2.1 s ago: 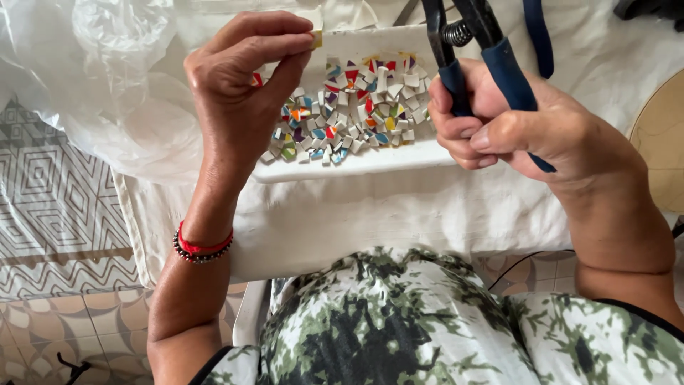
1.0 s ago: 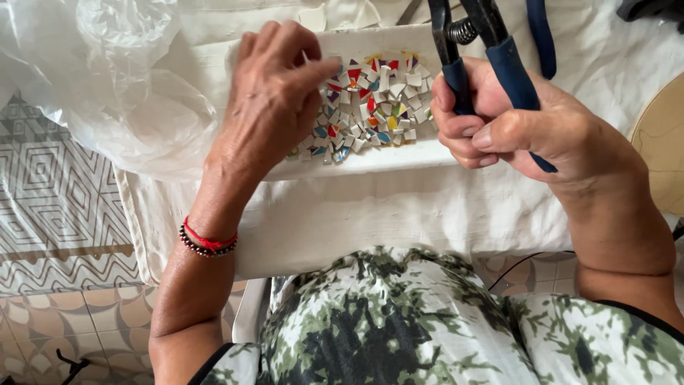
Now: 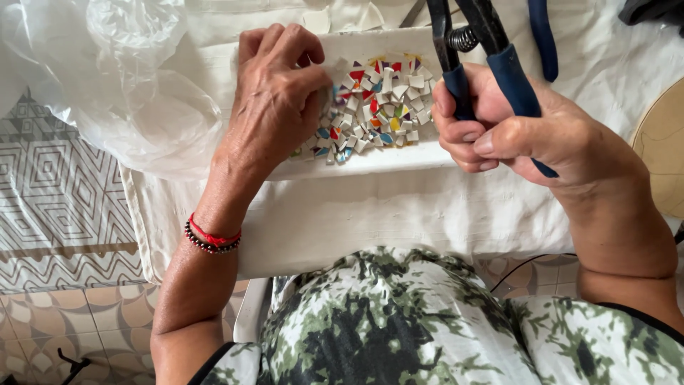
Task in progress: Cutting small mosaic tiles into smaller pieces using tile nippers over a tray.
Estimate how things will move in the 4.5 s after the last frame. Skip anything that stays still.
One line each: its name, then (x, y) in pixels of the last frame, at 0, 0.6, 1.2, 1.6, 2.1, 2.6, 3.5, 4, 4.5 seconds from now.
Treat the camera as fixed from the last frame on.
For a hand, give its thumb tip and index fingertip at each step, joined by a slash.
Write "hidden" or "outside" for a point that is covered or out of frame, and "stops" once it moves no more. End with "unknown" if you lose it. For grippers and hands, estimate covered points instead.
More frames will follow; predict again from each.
blue-handled wheeled tile nippers: (474, 43) (481, 37) (477, 38) (473, 41) (462, 45) (454, 71) (493, 58) (498, 57) (479, 63)
left hand: (317, 71)/(319, 91) (324, 69)/(324, 67) (340, 108)/(341, 97) (321, 148)/(323, 119) (271, 71)/(285, 81) (285, 126)/(289, 100) (410, 146)/(368, 77) (241, 100)/(270, 63) (261, 98)/(256, 90)
right hand: (490, 153)/(456, 127) (495, 144)/(457, 120) (493, 143)/(457, 117) (491, 141)/(453, 116) (487, 145)/(448, 117) (428, 126)/(437, 98) (440, 103)/(459, 82) (447, 112)/(460, 87) (437, 123)/(448, 98)

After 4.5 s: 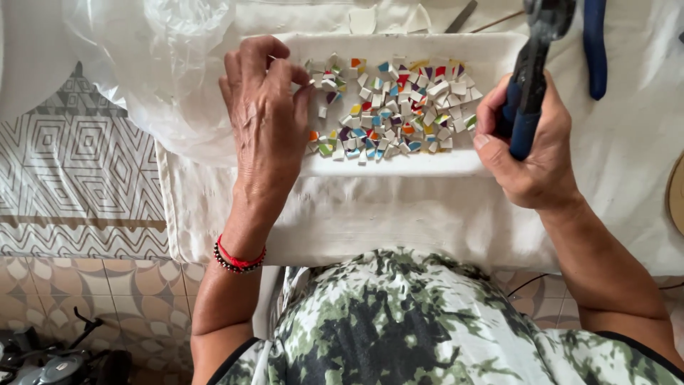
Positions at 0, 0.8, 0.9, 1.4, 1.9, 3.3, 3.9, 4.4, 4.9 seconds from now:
blue-handled wheeled tile nippers: (531, 79) (429, 106) (428, 114) (425, 125) (425, 123) (424, 126) (424, 127) (425, 125) (446, 109)
red and orange tile piece: hidden (363, 46) (368, 53) (374, 66) (376, 70) (378, 73) (375, 72) (377, 74) (317, 40)
left hand: (301, 92)/(298, 85) (372, 62)/(369, 26) (378, 68)/(371, 35) (389, 77)/(382, 50) (387, 78)/(384, 55) (393, 81)/(389, 59) (388, 81)/(384, 58) (387, 83)/(389, 60) (320, 54)/(329, 27)
right hand: (479, 135)/(493, 112) (446, 191)/(419, 161) (445, 201)/(423, 173) (441, 205)/(421, 179) (442, 206)/(442, 189) (428, 202)/(422, 186) (441, 208)/(423, 185) (425, 197)/(428, 186) (454, 202)/(442, 178)

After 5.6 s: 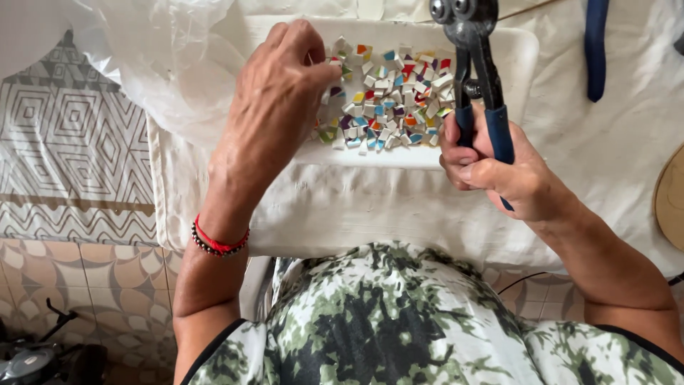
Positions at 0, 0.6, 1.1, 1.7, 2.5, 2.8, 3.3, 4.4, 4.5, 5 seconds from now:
blue-handled wheeled tile nippers: (479, 88) (475, 90) (474, 90) (472, 90) (464, 94) (457, 99) (436, 116) (427, 128) (429, 128) (427, 138)
green, white and blue tile piece: hidden hidden hidden hidden (347, 63) (354, 60) (377, 58) (387, 67) (388, 69) (393, 76)
left hand: (332, 77)/(313, 92) (330, 102)/(316, 111) (322, 75)/(320, 87) (317, 71)/(299, 84) (339, 76)/(342, 51) (347, 70)/(350, 47) (376, 76)/(371, 46) (385, 74)/(384, 61) (386, 76)/(385, 59) (395, 95)/(397, 61)
right hand: (466, 171)/(457, 147) (465, 173)/(453, 149) (464, 173)/(452, 149) (464, 174)/(457, 152) (465, 178)/(448, 151) (461, 182)/(450, 159) (450, 202)/(427, 178) (449, 213)/(406, 182) (451, 216)/(424, 189) (444, 223)/(407, 197)

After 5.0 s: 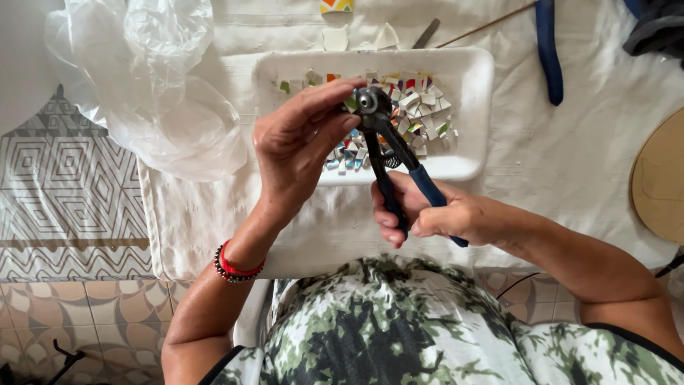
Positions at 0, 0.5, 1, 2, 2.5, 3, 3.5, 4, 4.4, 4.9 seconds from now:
blue-handled wheeled tile nippers: (393, 156) (390, 157) (389, 158) (388, 160) (388, 151) (402, 140) (408, 131) (405, 133) (405, 137) (401, 143)
green, white and blue tile piece: (351, 104) (348, 105) (348, 104) (346, 105) (329, 88) (316, 85) hidden hidden hidden hidden
left hand: (356, 120)/(352, 91) (349, 115)/(348, 98) (350, 116)/(348, 100) (350, 116)/(347, 102) (329, 101)/(325, 79) (315, 99)/(314, 80) (263, 142)/(273, 151) (302, 139)/(296, 142) (343, 97)/(342, 85) (347, 93)/(347, 84)
right hand: (416, 234)/(381, 212) (412, 231)/(380, 211) (416, 234)/(386, 212) (417, 235)/(387, 216) (416, 228)/(394, 209) (425, 219)/(406, 197) (428, 211)/(407, 189) (425, 214)/(405, 190) (428, 217)/(402, 195) (422, 226)/(391, 195)

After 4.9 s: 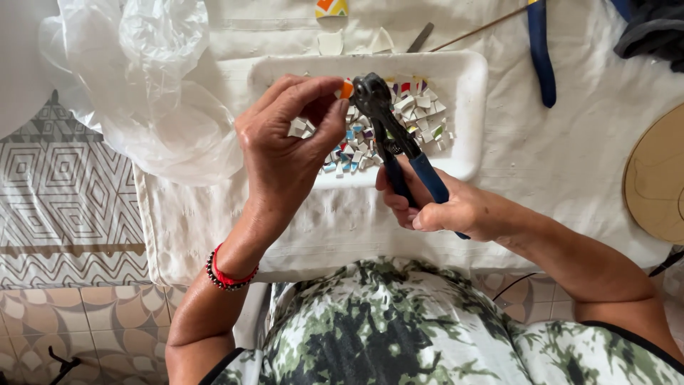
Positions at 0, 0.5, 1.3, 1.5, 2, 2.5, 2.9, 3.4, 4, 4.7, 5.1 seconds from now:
blue-handled wheeled tile nippers: (397, 144) (395, 145) (396, 146) (393, 148) (393, 149) (391, 149) (392, 150) (390, 151) (404, 143) (435, 115) (438, 114)
orange and white tile piece: (345, 90) (344, 96) (343, 94) (340, 100) (340, 101) (339, 100) (337, 100) (337, 103) hidden hidden hidden
green and white tile piece: (301, 163) (301, 163) (301, 163) (301, 163) (301, 163) (301, 163) (301, 163) (301, 163) (301, 163) (301, 158) (299, 138)
left hand: (343, 95)/(343, 86) (341, 97)/(346, 90) (348, 117)/(337, 67) (347, 114)/(345, 86) (346, 112)/(343, 89) (345, 112)/(340, 88) (344, 111)/(340, 87) (344, 114)/(337, 88) (320, 120)/(330, 99) (304, 158)/(296, 159) (296, 132)/(287, 137)
right hand: (419, 227)/(387, 197) (423, 224)/(397, 199) (424, 224)/(402, 202) (424, 225)/(402, 203) (419, 225)/(402, 202) (421, 228)/(398, 205) (427, 225)/(399, 203) (406, 221)/(402, 207) (431, 223)/(410, 200) (445, 199)/(422, 172) (445, 198)/(426, 171)

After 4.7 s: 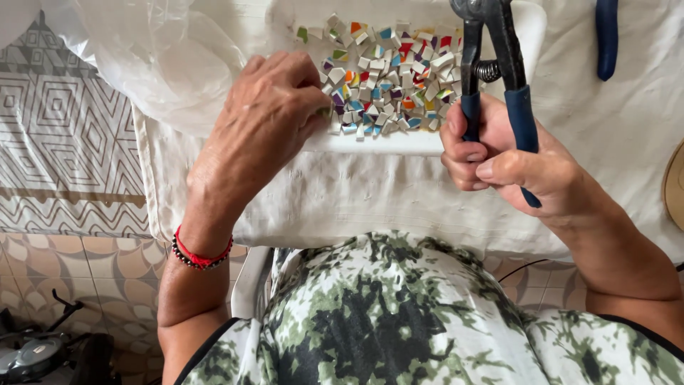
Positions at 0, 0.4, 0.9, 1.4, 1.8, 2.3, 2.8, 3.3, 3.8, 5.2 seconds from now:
blue-handled wheeled tile nippers: (491, 71) (494, 69) (494, 68) (508, 61) (582, 14) (619, 18) (594, 4) (555, 19) (503, 49) (495, 53)
green and white tile piece: (324, 112) (325, 88) (328, 49) hidden hidden hidden hidden hidden hidden hidden
long yellow and green tile piece: hidden hidden hidden hidden hidden hidden hidden (443, 57) (416, 21) outside
left hand: (327, 113)/(318, 114) (321, 81)/(311, 85) (329, 57)/(335, 37) (340, 90)/(338, 94) (394, 115)/(428, 104) (406, 75)/(425, 55) (443, 61)/(453, 50) (437, 68)/(439, 41) (413, 53)/(406, 27) outside
right hand: (488, 171)/(462, 139) (488, 170)/(467, 138) (490, 169)/(467, 138) (499, 164)/(477, 130) (552, 133)/(524, 94) (577, 122)/(549, 75) (557, 123)/(531, 77) (532, 136)/(502, 94) (503, 154)/(472, 125) (497, 154)/(472, 125)

